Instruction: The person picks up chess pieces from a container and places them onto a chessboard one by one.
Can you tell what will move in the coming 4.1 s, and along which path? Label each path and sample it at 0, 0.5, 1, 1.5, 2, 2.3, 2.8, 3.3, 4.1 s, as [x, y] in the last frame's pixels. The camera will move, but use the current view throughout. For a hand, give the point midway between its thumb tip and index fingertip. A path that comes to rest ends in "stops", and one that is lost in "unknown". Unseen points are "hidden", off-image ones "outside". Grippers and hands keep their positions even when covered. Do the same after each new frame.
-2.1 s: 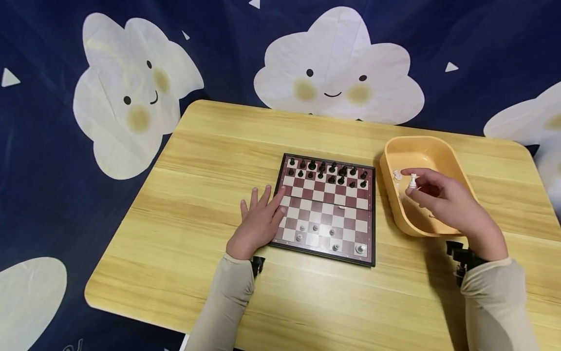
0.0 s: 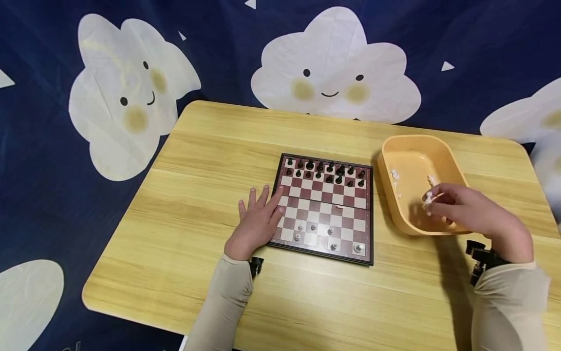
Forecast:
white chess rook: [428, 199] [424, 196] [419, 193] [413, 190] [412, 191] [412, 190] [412, 191] [405, 191] [390, 196]
right hand: [427, 203] [426, 203] [420, 201] [413, 197] [413, 195] [412, 197] [412, 195] [405, 192] [390, 195]

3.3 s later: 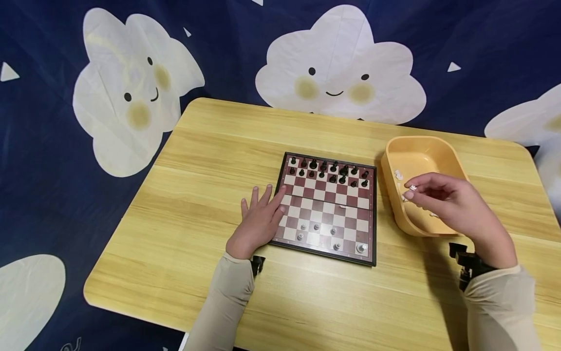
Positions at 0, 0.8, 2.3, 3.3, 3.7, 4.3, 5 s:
white chess rook: [409, 192] [394, 197] [287, 233] hidden hidden [276, 228] [277, 230]
right hand: [410, 193] [395, 196] [286, 234] [275, 231] [275, 231] [274, 230] [289, 225]

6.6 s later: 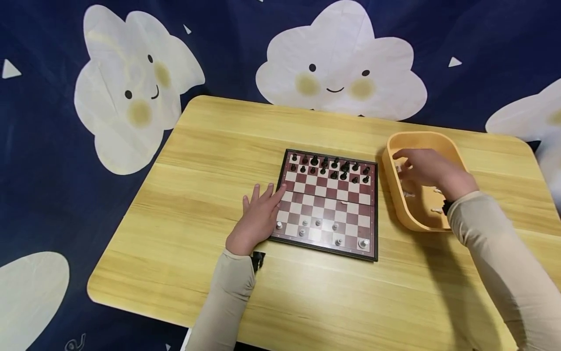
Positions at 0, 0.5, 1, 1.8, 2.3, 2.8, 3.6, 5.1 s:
white chess knight: [399, 169] [400, 170] [412, 167] [401, 170] [408, 175] [418, 159] [356, 168] [394, 159]
right hand: [400, 169] [400, 175] [409, 174] [404, 172] [414, 181] [425, 152] [365, 163] [405, 153]

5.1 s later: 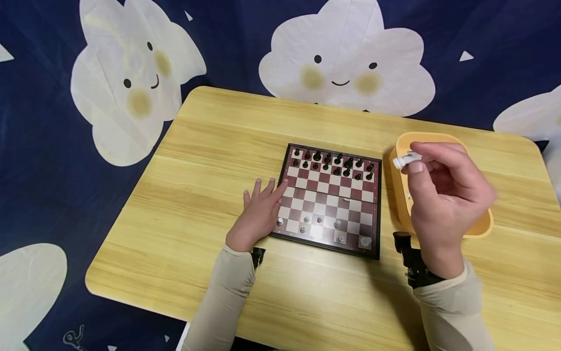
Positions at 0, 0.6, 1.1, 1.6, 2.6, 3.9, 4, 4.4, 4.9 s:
white chess knight: [406, 160] [323, 192] [294, 217] [292, 222] [289, 226] stops
right hand: [416, 154] [326, 192] [293, 219] [290, 222] [288, 227] [412, 172] [418, 184] [413, 193] [411, 212]

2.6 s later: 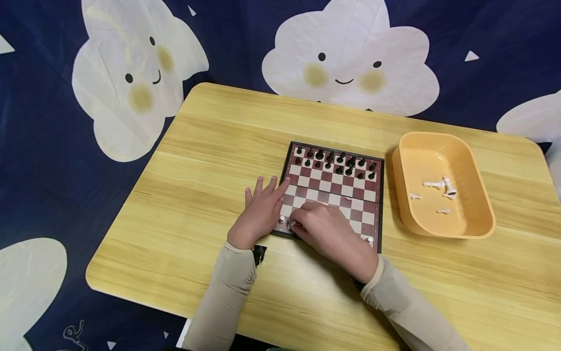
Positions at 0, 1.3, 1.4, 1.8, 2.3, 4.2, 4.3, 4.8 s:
orange plastic container: [444, 185] [444, 185] [444, 185] [444, 185] [444, 190] [444, 193] [444, 193] [442, 198]
right hand: [290, 226] [416, 172] [421, 184] [415, 193] [413, 212] [444, 210] [433, 230] [424, 236]

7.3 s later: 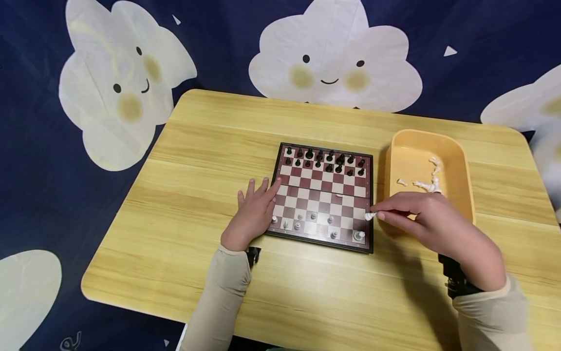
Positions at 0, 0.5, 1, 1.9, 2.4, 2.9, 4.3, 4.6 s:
white chess knight: [371, 215] [357, 220] [348, 228] [346, 233] stops
right hand: [378, 216] [360, 222] [351, 229] [349, 235] [350, 234] [348, 236] [415, 196] [417, 197]

